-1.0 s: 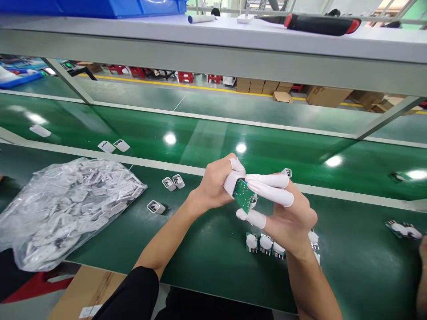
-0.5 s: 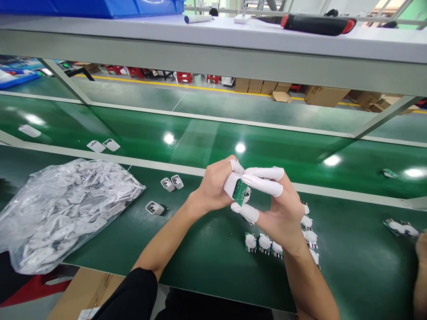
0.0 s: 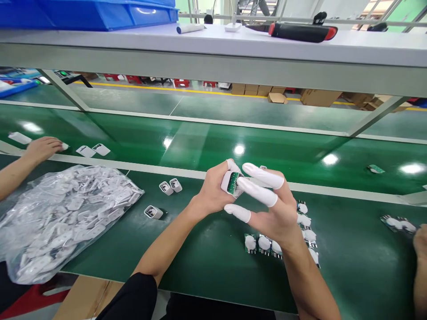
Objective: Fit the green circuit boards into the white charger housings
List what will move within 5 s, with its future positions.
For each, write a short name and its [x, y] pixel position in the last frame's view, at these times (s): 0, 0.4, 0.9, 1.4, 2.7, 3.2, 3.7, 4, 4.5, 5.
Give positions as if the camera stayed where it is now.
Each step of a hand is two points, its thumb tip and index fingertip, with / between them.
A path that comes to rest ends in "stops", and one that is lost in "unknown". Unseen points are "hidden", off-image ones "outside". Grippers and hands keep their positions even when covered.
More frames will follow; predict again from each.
white charger housing: [230, 183] [231, 181] [234, 177] [266, 159] [250, 163] [243, 163] [201, 151] stops
left hand: [238, 189]/[232, 183] [239, 189]/[230, 184] [239, 186]/[229, 181] [250, 185]/[241, 164] [186, 136]/[176, 139] [204, 159]/[204, 161] [203, 259]/[210, 245] [211, 295]/[213, 279] outside/[213, 300] [199, 269]/[196, 271]
right hand: [230, 201]/[239, 180] [231, 192]/[230, 185] [234, 190]/[235, 178] [276, 151]/[263, 154] [247, 157]/[253, 154] [237, 167]/[241, 161] [213, 265]/[220, 271] [220, 309]/[228, 305] [226, 293]/[228, 299] [202, 274]/[205, 274]

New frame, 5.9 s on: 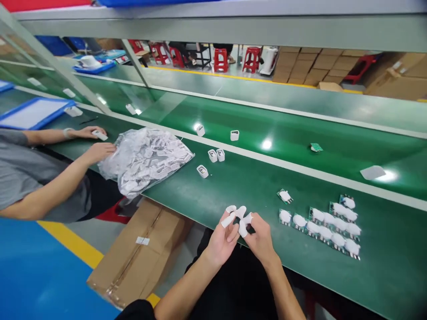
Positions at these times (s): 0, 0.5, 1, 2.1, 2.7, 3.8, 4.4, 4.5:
white charger housing: [203, 172] [203, 172] [208, 173] [277, 147] [274, 152] [273, 151] [273, 145] [266, 136]
green circuit board: hidden hidden hidden [293, 143] [301, 153] [292, 153] [277, 144] [269, 134]
left hand: [235, 214]/[234, 211] [202, 192]/[206, 194] [207, 180]/[208, 173] [278, 146]/[282, 141] [281, 167]/[281, 142] [282, 166]/[289, 142] [285, 163]/[280, 137] [281, 150]/[273, 129]
right hand: [242, 223]/[246, 231] [219, 196]/[218, 193] [205, 174]/[208, 171] [302, 138]/[302, 141] [296, 168]/[320, 138] [288, 167]/[304, 138] [290, 154]/[301, 126] [295, 135]/[289, 123]

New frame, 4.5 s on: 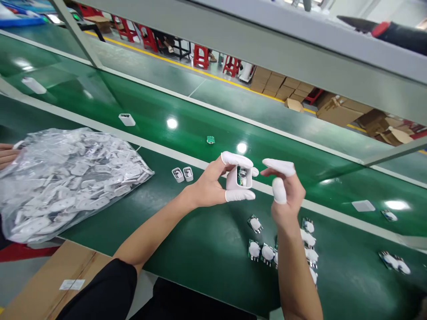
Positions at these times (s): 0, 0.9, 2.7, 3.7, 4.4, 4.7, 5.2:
white charger housing: [240, 178] [148, 125] [202, 227] [162, 191] [164, 179] stops
white charger housing: [178, 175] [178, 175] [178, 175] [179, 176] [172, 181] stops
white charger housing: [188, 174] [188, 174] [188, 174] [190, 173] [180, 182] stops
green circuit board: [210, 140] [210, 140] [210, 140] [210, 140] [210, 140] [210, 140] [269, 216]
left hand: [256, 202]/[248, 171] [124, 104]/[143, 107] [206, 205]/[204, 218] [173, 195]/[164, 189] [172, 192]/[155, 170] [160, 214]/[152, 207] [235, 204]/[229, 198]
right hand: [272, 178]/[266, 162] [197, 137]/[196, 130] [236, 193]/[237, 196] [190, 178]/[183, 168] [175, 188]/[179, 173] [243, 190]/[245, 183] [254, 193]/[248, 191]

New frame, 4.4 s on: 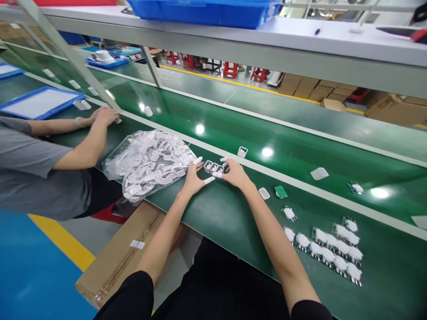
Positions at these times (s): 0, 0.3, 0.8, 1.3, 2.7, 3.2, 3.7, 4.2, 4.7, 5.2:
white charger housing: [264, 193] [264, 193] [262, 188] [288, 163] [260, 153] [267, 152] [279, 153] [277, 160] [266, 181] [309, 176]
green circuit board: [281, 191] [281, 191] [292, 190] [310, 168] [331, 166] [353, 168] [372, 170] [382, 170] [371, 177] [383, 183]
white charger housing: [320, 173] [320, 173] [320, 173] [320, 173] [320, 173] [283, 152] [290, 158] [299, 166] [290, 186] hidden
green circuit board: [356, 188] [356, 188] [356, 188] [356, 188] [356, 188] [356, 188] [331, 153] [360, 160] [341, 189] hidden
left hand: [214, 177]/[202, 159] [209, 191]/[204, 184] [269, 192]/[263, 187] [299, 159]/[297, 160] [272, 158]/[263, 155] [278, 160]/[269, 153] [286, 165]/[279, 154] [288, 173]/[281, 162] [281, 198]/[275, 179] [317, 189]/[325, 173]
right hand: [218, 174]/[220, 163] [276, 180]/[278, 175] [288, 182]/[281, 182] [317, 165]/[306, 155] [326, 165]/[330, 162] [349, 165]/[354, 163] [368, 166]/[372, 164] [376, 168]/[381, 165] [349, 180]/[370, 169] [369, 194]/[381, 174]

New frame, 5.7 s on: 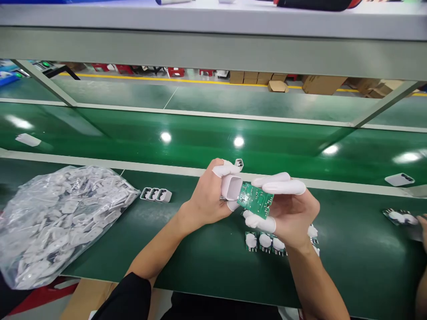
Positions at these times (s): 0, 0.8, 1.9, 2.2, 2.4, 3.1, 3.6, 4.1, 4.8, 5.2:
white charger housing: [232, 188] [240, 189] [243, 189] [243, 190] [239, 184] [238, 184] [253, 174] [241, 177] [285, 185] [259, 177]
green circuit board: [256, 200] [256, 198] [249, 199] [247, 196] [239, 187] [237, 187] hidden hidden hidden hidden
left hand: [241, 191]/[240, 174] [245, 191]/[248, 178] [244, 192]/[249, 180] [253, 198]/[250, 188] [259, 198]/[242, 188] [247, 196]/[239, 188] [250, 197]/[242, 173] [250, 191]/[241, 178] [252, 185]/[240, 170] [244, 183]/[237, 167]
right hand: [243, 223]/[267, 189] [243, 220]/[271, 190] [238, 214]/[257, 189] [231, 209]/[249, 179] [232, 213]/[251, 182] [234, 200]/[237, 186] [261, 171]/[262, 167] [254, 166]/[240, 172] [256, 167]/[257, 164] [243, 175]/[242, 172]

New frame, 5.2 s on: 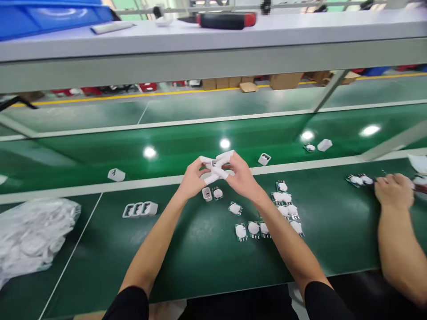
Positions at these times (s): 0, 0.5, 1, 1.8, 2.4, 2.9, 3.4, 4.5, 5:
white charger housing: [129, 211] [129, 211] [129, 211] [134, 216] [145, 215] stops
white charger housing: [139, 209] [139, 209] [141, 210] [145, 213] [155, 211] stops
white charger housing: [216, 166] [180, 168] [106, 197] stops
white charger housing: [207, 194] [207, 194] [207, 194] [205, 197] [203, 198] [197, 161] [205, 177] [195, 190] [205, 191]
green circuit board: [218, 193] [218, 193] [218, 193] [219, 191] [220, 189] [233, 159] [225, 172] [255, 173] [220, 198]
left hand: [221, 179]/[213, 165] [191, 159]/[189, 159] [150, 182]/[147, 172] [141, 209]/[146, 203] [208, 205]/[197, 186] [206, 158]/[199, 160] [216, 175]/[211, 174] [213, 187]/[195, 179] [223, 198]/[211, 181]
right hand: [217, 171]/[216, 168] [212, 174]/[211, 164] [203, 191]/[198, 181] [209, 202]/[211, 194] [225, 193]/[224, 189] [225, 163]/[229, 150] [225, 178]/[220, 160] [246, 186]/[264, 160] [213, 214]/[222, 194]

